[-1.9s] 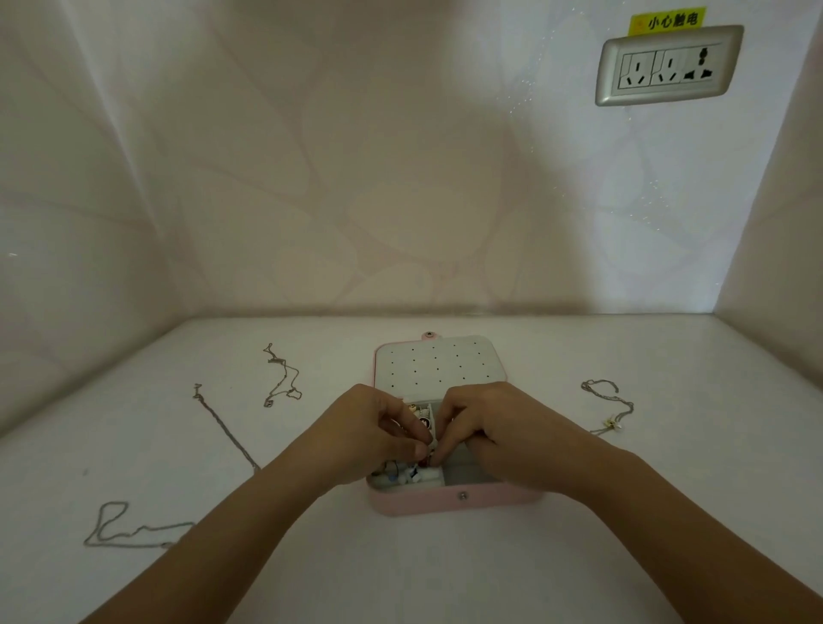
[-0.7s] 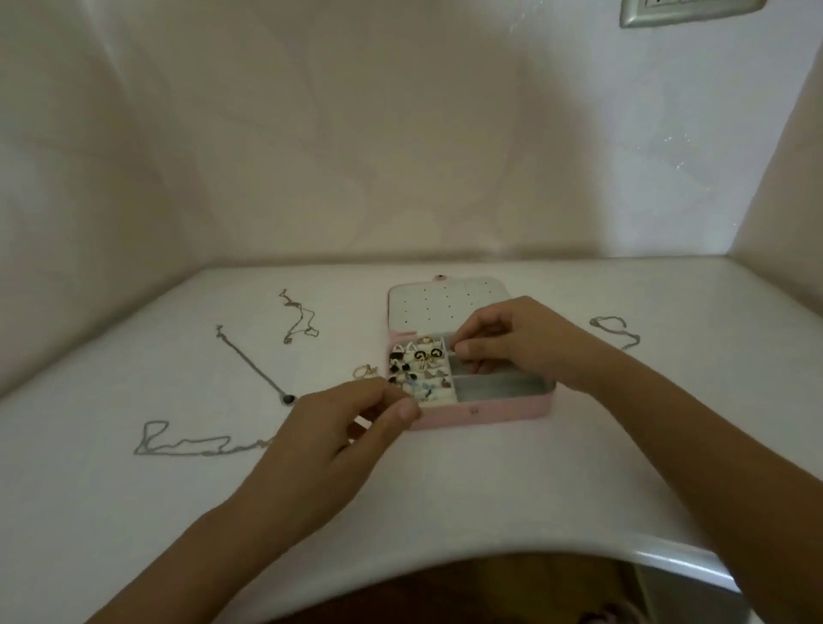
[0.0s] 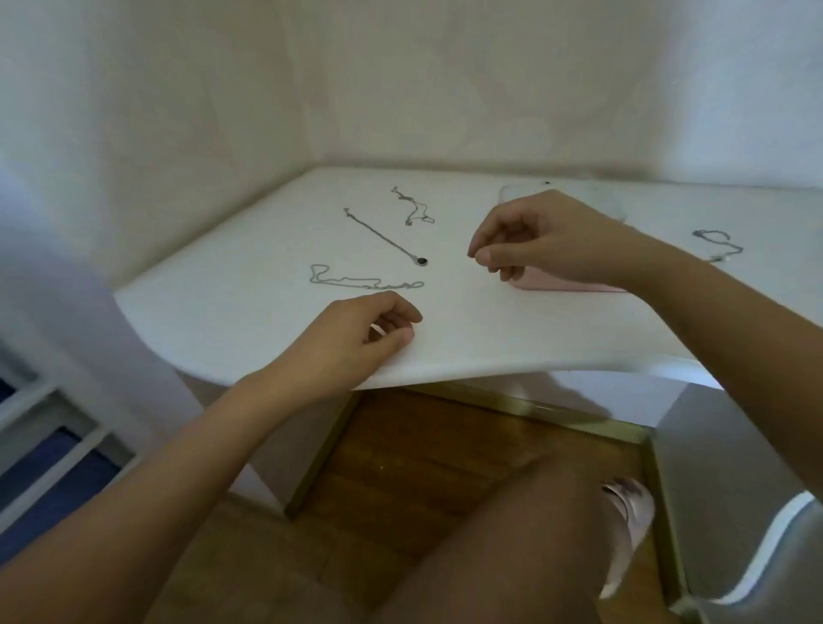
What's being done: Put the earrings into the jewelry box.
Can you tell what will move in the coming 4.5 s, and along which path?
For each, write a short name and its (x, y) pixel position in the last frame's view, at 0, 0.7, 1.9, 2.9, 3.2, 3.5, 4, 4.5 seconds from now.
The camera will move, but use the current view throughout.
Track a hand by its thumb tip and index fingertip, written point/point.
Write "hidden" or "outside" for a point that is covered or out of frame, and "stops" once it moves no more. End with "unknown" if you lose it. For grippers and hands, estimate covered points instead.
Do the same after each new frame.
left hand: (409, 327)/(423, 321) (399, 303)/(423, 308) (470, 480)/(478, 478) (488, 507)/(474, 500) (472, 504)/(458, 503) (461, 516)/(445, 517) (449, 523)/(450, 510) (446, 523)/(445, 519)
right hand: (477, 255)/(472, 257) (461, 271)/(473, 316) (520, 459)/(531, 468) (565, 564)/(568, 569) (543, 568)/(548, 570) (549, 610)/(542, 596) (504, 593)/(523, 573) (504, 591)/(515, 573)

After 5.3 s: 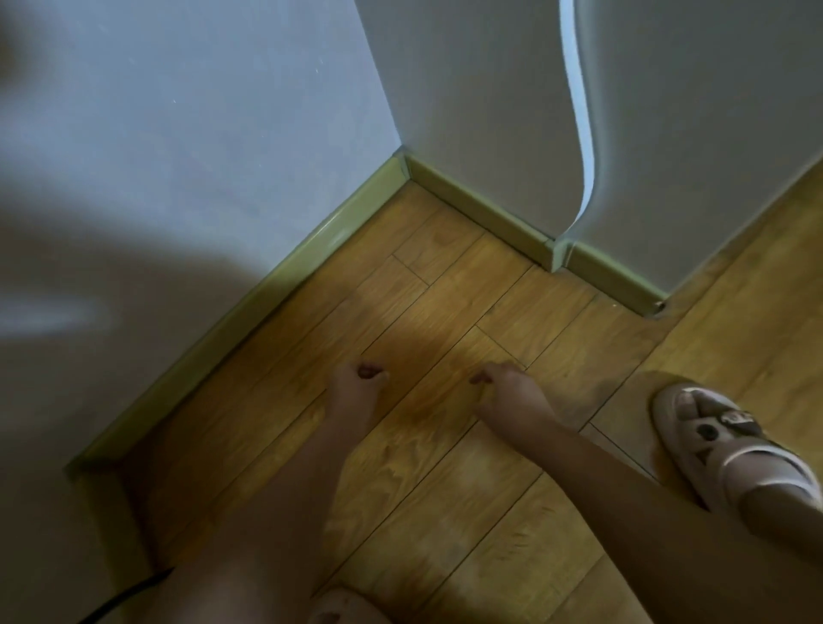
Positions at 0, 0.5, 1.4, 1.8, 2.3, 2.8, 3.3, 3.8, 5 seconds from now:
dark red earring: (381, 373) (298, 376) hidden hidden hidden hidden hidden hidden hidden
left hand: (386, 376)/(385, 370) (423, 347)/(416, 327) unknown
right hand: (486, 400)/(469, 373) (485, 346)/(460, 296) unknown

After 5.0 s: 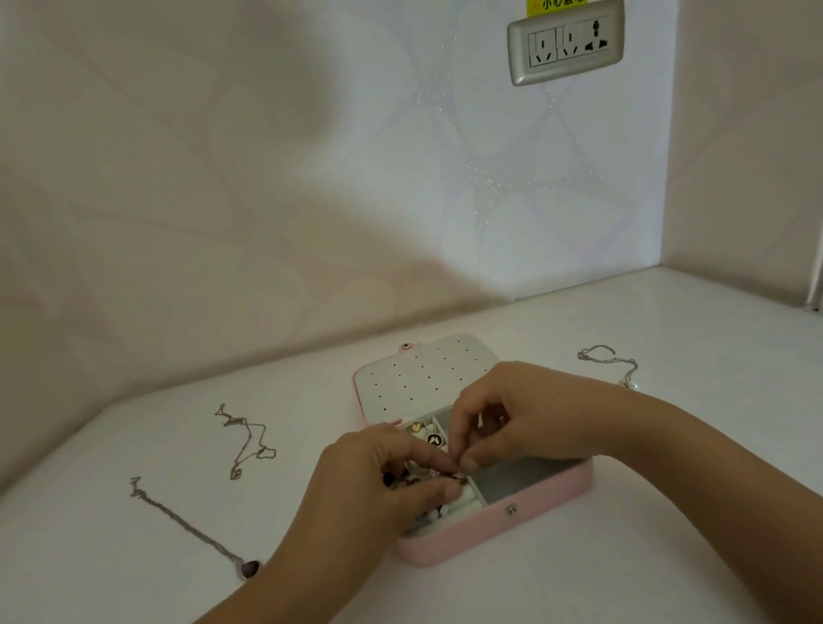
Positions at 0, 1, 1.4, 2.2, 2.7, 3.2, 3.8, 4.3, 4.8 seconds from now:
dark red earring: (459, 477) (460, 483) (429, 492) (412, 492) (413, 491) (414, 496) (418, 501) hidden hidden
left hand: (472, 488)/(468, 468) (427, 432)/(425, 442) (414, 470)/(432, 452) (422, 482)/(421, 460) (419, 474)/(415, 458) (417, 476)/(409, 467) (425, 487)/(414, 470) (435, 497)/(422, 469) (440, 496)/(436, 456)
right hand: (451, 464)/(448, 461) (442, 475)/(437, 468) (429, 501)/(422, 476) (425, 477)/(430, 486) (429, 482)/(430, 485) (421, 484)/(422, 478) (422, 482)/(432, 480) (420, 476)/(428, 468) (442, 483)/(440, 473)

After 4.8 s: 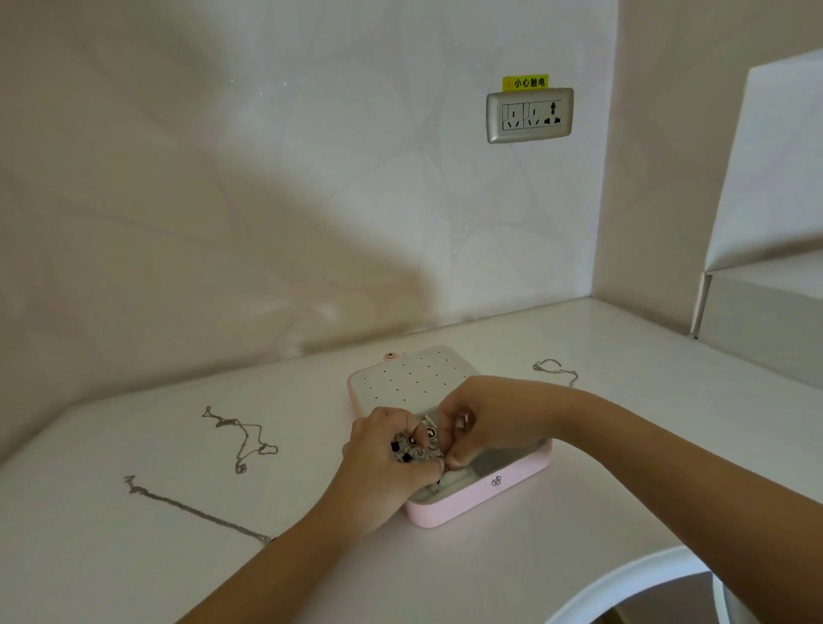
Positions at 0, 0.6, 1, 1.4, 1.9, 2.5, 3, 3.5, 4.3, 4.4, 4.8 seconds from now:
pink jewelry box: (450, 437) (450, 437) (450, 437) (450, 437) (449, 433) (446, 494) (439, 509) stops
pearl earring: (575, 391) (575, 391) (575, 391) (579, 390) (591, 409) (539, 458) (423, 569) (391, 529) (419, 519) (422, 533) (441, 588)
thin silver necklace with small pendant: (557, 372) (557, 372) (557, 372) (557, 372) (566, 390) (560, 394) stops
left hand: (445, 472)/(438, 443) (451, 472)/(447, 438) (447, 474)/(452, 432) (432, 413)/(442, 399) (385, 430)/(426, 398) (372, 491)/(418, 438) (423, 530)/(427, 499) (412, 504)/(417, 480) (437, 475)/(447, 480) (442, 490)/(453, 490) (451, 523)/(458, 530)
right hand: (443, 464)/(442, 455) (463, 420)/(455, 422) (588, 392)/(558, 372) (593, 394)/(564, 379) (590, 411)/(582, 416) (620, 442)/(593, 428) (432, 514)/(426, 506) (408, 490)/(394, 485) (448, 476)/(446, 465) (452, 490)/(447, 476) (466, 545)/(454, 493)

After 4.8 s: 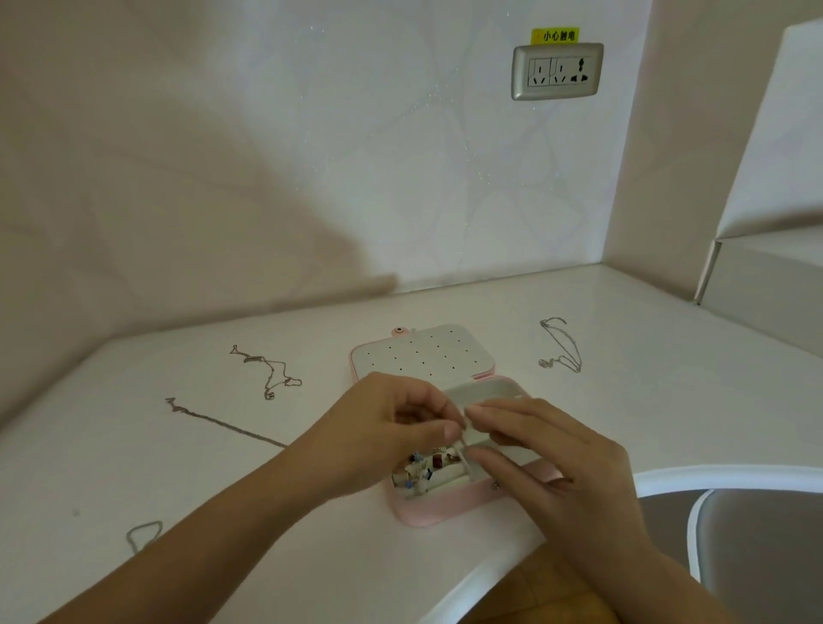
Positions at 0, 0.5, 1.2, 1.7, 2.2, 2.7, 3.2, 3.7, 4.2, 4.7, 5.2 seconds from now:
pink jewelry box: (450, 428) (450, 428) (450, 428) (450, 428) (450, 428) (450, 428) (449, 426) (470, 417) (419, 297) (313, 298) (341, 331)
pearl earring: (462, 444) (465, 479) (468, 473) (461, 471) (468, 470) (465, 469) (378, 497) stops
gold necklace with ring pendant: hidden hidden hidden hidden hidden hidden hidden hidden (400, 407) (400, 407) (416, 372)
left hand: (461, 432)/(467, 437) (462, 464)/(469, 467) (463, 453)/(456, 450) (454, 459)/(441, 453) (452, 458)/(427, 448) (451, 445)/(443, 436) (417, 421)/(397, 425) (367, 388)/(362, 404) (369, 287)/(390, 300) (245, 286)/(266, 294) (271, 310)/(293, 323)
right hand: (475, 445)/(466, 405) (535, 434)/(512, 429) (534, 434)/(512, 434) (535, 434)/(513, 433) (535, 434)/(513, 433) (534, 435)/(513, 433) (484, 506)/(482, 474) (510, 482)/(511, 475) (442, 343)/(443, 329) (373, 445)/(393, 349) (426, 391)/(404, 376)

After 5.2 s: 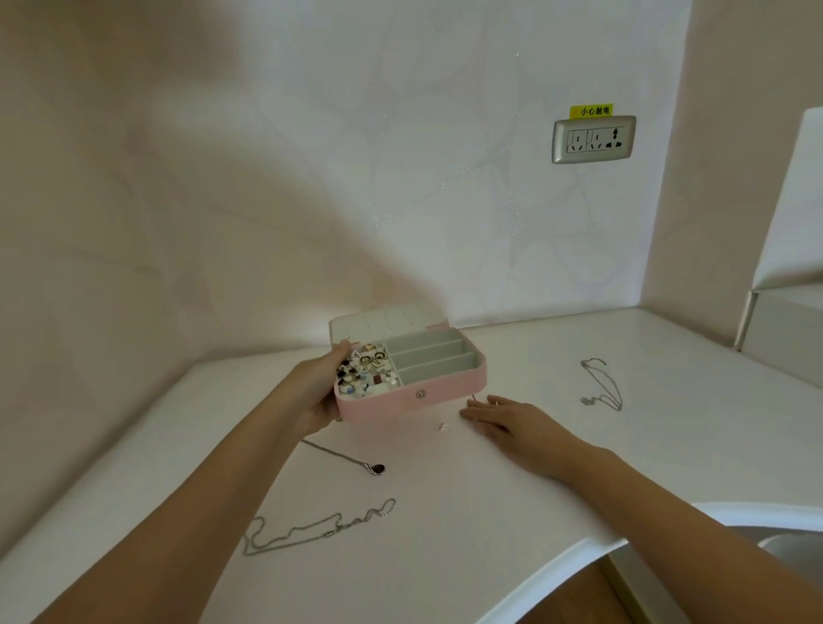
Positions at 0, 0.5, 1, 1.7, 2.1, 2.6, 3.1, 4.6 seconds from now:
pink jewelry box: (406, 364) (392, 374) (403, 421) (450, 460) (463, 474) stops
small stud earring: (442, 426) (442, 426) (489, 427) (561, 430) (491, 433) (433, 424) (400, 406) (403, 455)
gold necklace with ring pendant: (473, 403) (493, 408) (526, 418) (526, 418) (526, 418) (526, 418) (526, 418) hidden
left hand: (353, 345)/(370, 356) (338, 358)/(357, 368) (353, 386)/(371, 400) (394, 418)/(399, 463) (401, 407)/(383, 447) (432, 429)/(433, 425) (401, 403)/(405, 416) (410, 453)/(410, 461)
right hand: (478, 421)/(458, 407) (483, 435)/(450, 398) (514, 447)/(483, 453) (570, 439)/(562, 426) (498, 446)/(525, 426) (433, 419)/(466, 411) (413, 399)/(421, 408) (474, 423)/(460, 410)

